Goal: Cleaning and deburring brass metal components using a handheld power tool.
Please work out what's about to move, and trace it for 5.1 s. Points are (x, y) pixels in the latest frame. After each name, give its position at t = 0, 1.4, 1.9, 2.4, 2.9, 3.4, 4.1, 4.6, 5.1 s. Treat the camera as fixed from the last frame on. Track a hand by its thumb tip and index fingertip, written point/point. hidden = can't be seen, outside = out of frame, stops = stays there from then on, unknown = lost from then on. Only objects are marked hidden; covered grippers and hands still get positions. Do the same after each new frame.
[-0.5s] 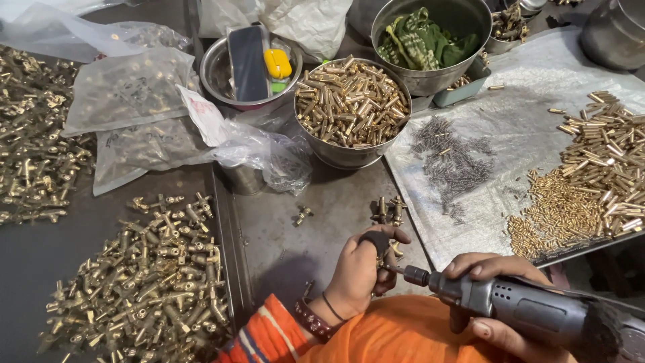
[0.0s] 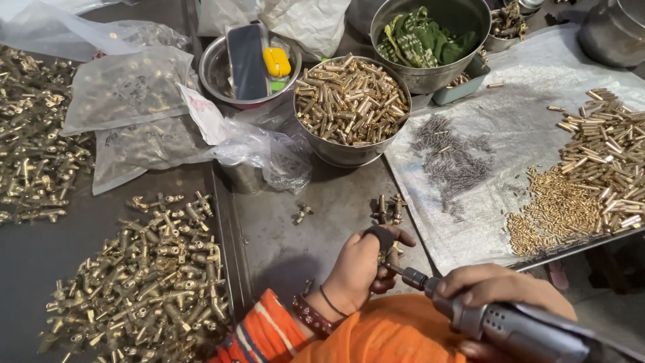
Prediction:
handheld power tool: (524, 329) (515, 346) (511, 343) (517, 331) (539, 322) (534, 328) (517, 345) (506, 353) (505, 353)
brass valve fitting: (382, 209) (364, 200) (373, 243) (356, 245) (381, 261) (383, 261) (382, 264) (383, 268) (384, 271)
left hand: (387, 232)/(408, 242) (377, 222)/(391, 207) (363, 241)/(366, 232) (350, 218)/(364, 230) (385, 236)/(397, 255) (380, 229)/(402, 249) (385, 232)/(401, 258) (386, 241)/(404, 258) (388, 247)/(402, 261)
right hand: (460, 339)/(468, 300) (452, 353)/(458, 313) (448, 349)/(453, 304) (447, 336)/(456, 293) (478, 330)/(480, 281) (471, 336)/(473, 285) (451, 348)/(463, 304) (450, 352)/(456, 317) (441, 353)/(451, 317)

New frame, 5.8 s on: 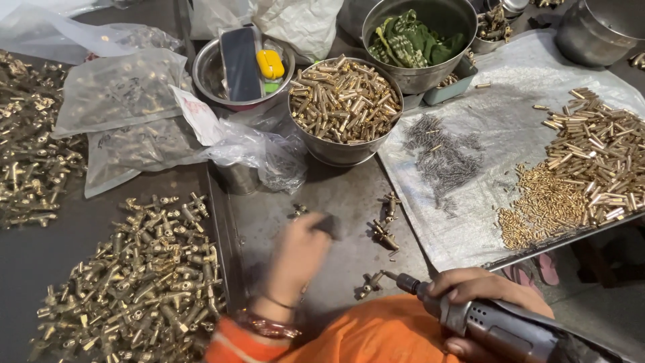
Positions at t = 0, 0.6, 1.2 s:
left hand: (326, 234)/(340, 231) (362, 245)/(370, 228) (380, 252)/(384, 243)

